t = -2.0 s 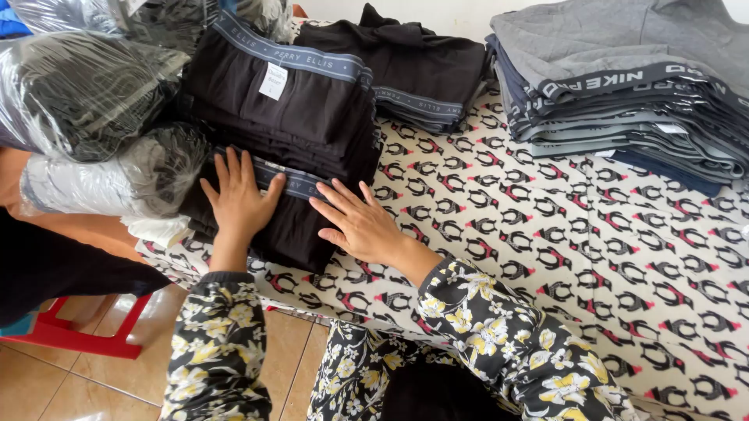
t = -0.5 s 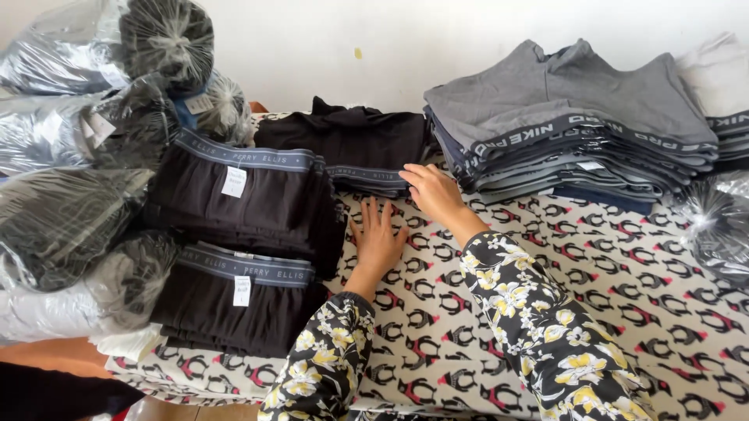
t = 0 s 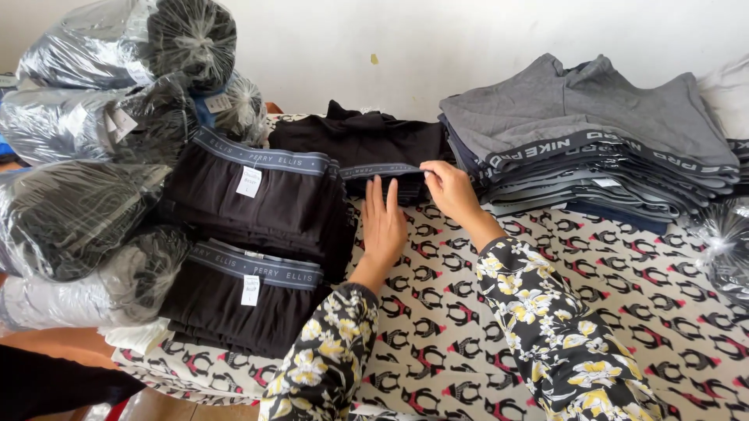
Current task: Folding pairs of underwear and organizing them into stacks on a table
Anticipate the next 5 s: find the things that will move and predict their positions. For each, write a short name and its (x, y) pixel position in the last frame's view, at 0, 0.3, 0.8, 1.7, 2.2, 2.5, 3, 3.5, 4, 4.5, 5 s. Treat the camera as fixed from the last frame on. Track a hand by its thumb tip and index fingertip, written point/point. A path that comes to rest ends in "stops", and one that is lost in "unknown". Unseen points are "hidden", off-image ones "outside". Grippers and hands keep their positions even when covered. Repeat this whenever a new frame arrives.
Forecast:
black boxer briefs with blue waistband: (369, 145) (378, 147) (469, 183) (525, 192) (478, 273) (478, 286) (479, 293) (475, 290) stops
left hand: (397, 209)/(391, 179) (385, 186)/(382, 165) (396, 186)/(393, 179) (414, 187)/(419, 197) (413, 327)/(410, 328) (419, 296)/(414, 284) (420, 238)/(407, 232) (417, 232)/(396, 225) (401, 232)/(392, 228) (471, 302)/(472, 268) (472, 300)/(473, 267)
right hand: (430, 171)/(421, 167) (448, 166)/(439, 165) (560, 151)/(550, 148) (664, 197)/(656, 187) (616, 342)/(597, 340) (591, 302)/(576, 295) (505, 218)/(504, 217) (494, 218)/(498, 211) (493, 221)/(498, 213) (485, 229)/(495, 228) (494, 219)/(492, 213)

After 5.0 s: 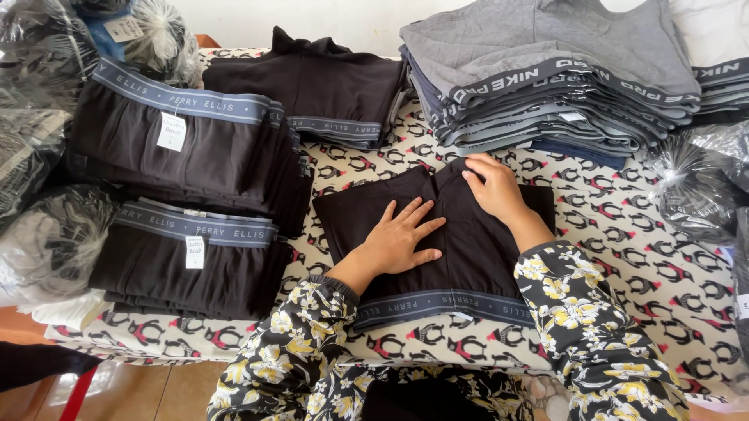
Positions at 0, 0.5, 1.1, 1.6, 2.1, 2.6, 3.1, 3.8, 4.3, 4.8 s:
right hand: (463, 170)/(462, 164) (492, 175)/(496, 176) (522, 196)/(533, 190) (522, 195)/(534, 189) (448, 226)/(445, 196) (450, 240)/(472, 199) (451, 299)/(458, 229) (488, 321)/(486, 241) stops

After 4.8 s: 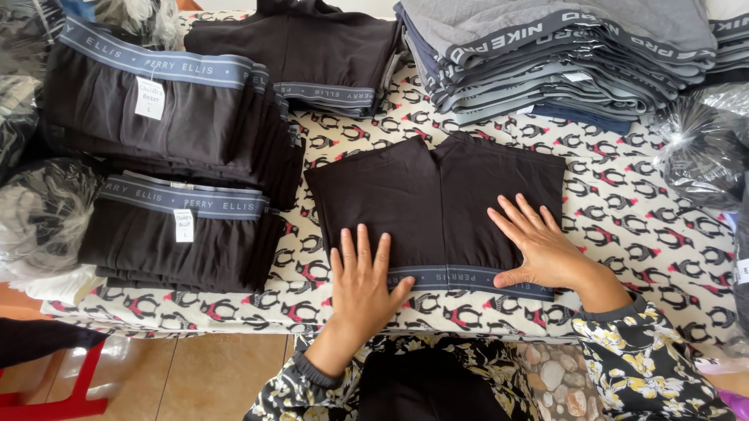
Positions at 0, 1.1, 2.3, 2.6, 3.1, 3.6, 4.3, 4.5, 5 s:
left hand: (412, 279)/(385, 236) (388, 275)/(355, 233) (426, 219)/(410, 182) (409, 200)/(390, 170) (408, 207)/(403, 172) (413, 211)/(420, 185) (484, 304)/(507, 269) (489, 315)/(511, 273) (485, 322)/(510, 279)
right hand: (488, 289)/(490, 211) (491, 185)/(494, 155) (464, 254)/(470, 207) (481, 254)/(486, 209) (498, 237)/(504, 196) (530, 223)/(535, 184) (549, 180)/(575, 165) (551, 188)/(568, 201) (507, 171)/(504, 157)

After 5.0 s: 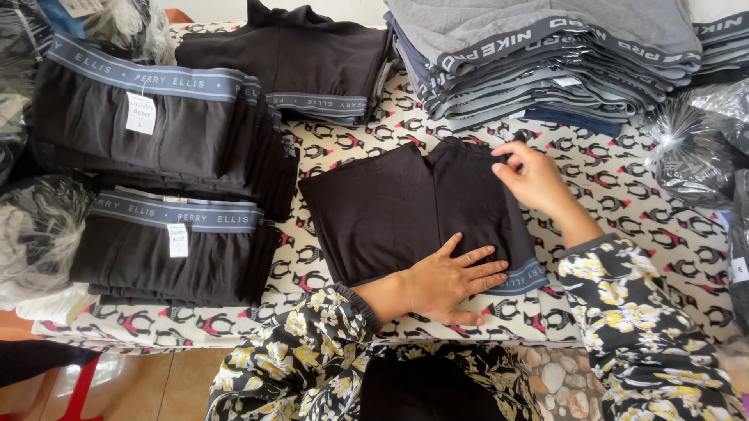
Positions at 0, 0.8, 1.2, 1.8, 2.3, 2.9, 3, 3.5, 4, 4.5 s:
black boxer briefs with blue waistband: (431, 219) (421, 222) stops
left hand: (482, 320)/(504, 277) (483, 282)/(512, 267) (485, 294)/(489, 283) (484, 296)/(491, 284) (483, 297)/(491, 289) (482, 297)/(496, 290) (480, 299)/(494, 291) (485, 290)/(485, 279) (430, 205)/(422, 181) (388, 186)/(375, 157)
right hand: (498, 172)/(495, 158) (472, 177)/(470, 164) (464, 181)/(463, 160) (490, 162)/(491, 147) (490, 150)/(492, 143) (463, 187)/(457, 170) (457, 190)/(455, 167) (448, 210)/(453, 181) (429, 238)/(439, 200) (430, 240)/(440, 202)

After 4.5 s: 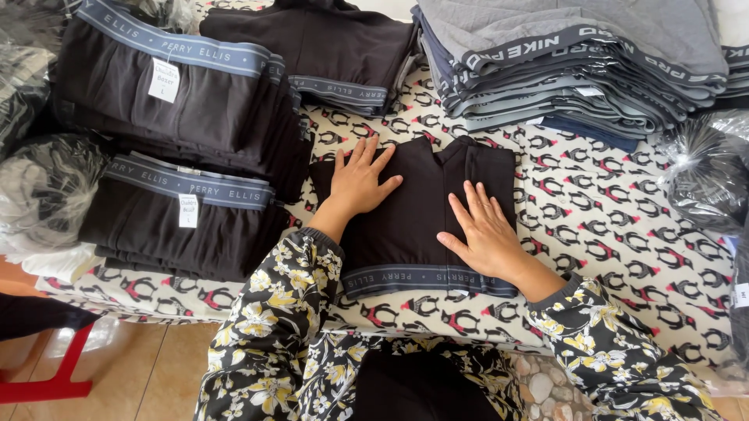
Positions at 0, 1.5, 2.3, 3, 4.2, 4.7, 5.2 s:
black boxer briefs with blue waistband: (424, 215) (424, 215) (423, 219) (439, 218) (450, 217) stops
left hand: (402, 178)/(391, 149) (396, 224)/(378, 186) (335, 205)/(328, 179) (375, 178)/(380, 162) (441, 210)/(429, 172) (474, 279)/(484, 270) (490, 283)/(494, 281)
right hand: (439, 236)/(452, 199) (433, 251)/(452, 200) (433, 255)/(452, 201) (434, 255)/(439, 207) (431, 298)/(424, 281) (477, 202)/(480, 193) (478, 190)/(480, 185)

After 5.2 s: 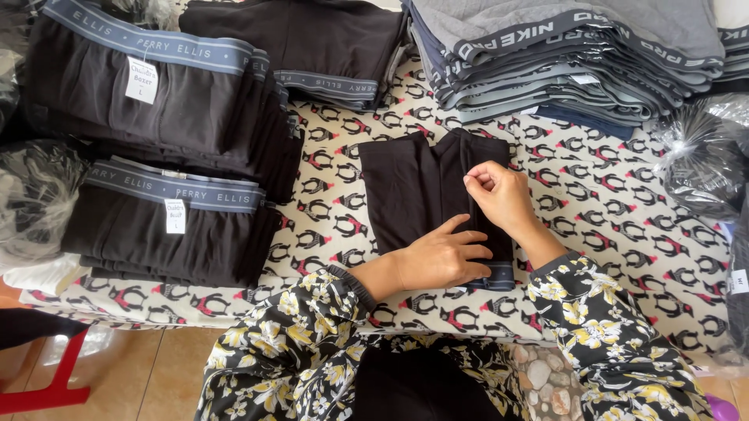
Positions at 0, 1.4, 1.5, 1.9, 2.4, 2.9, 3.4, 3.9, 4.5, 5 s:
left hand: (482, 275)/(486, 273) (470, 289)/(482, 280) (470, 288)/(482, 281) (470, 288)/(482, 280) (475, 287)/(487, 271) (509, 277)/(494, 285) (503, 292)/(506, 290) (408, 178)/(412, 163) (420, 192)/(413, 153) (420, 194)/(416, 152)
right hand: (468, 181)/(470, 177) (497, 142)/(497, 136) (497, 137)/(498, 133) (484, 155)/(487, 136) (486, 242)/(482, 198) (485, 246)/(479, 200) (477, 245)/(464, 206) (451, 250)/(424, 219) (427, 285)/(402, 265) (427, 285)/(403, 264)

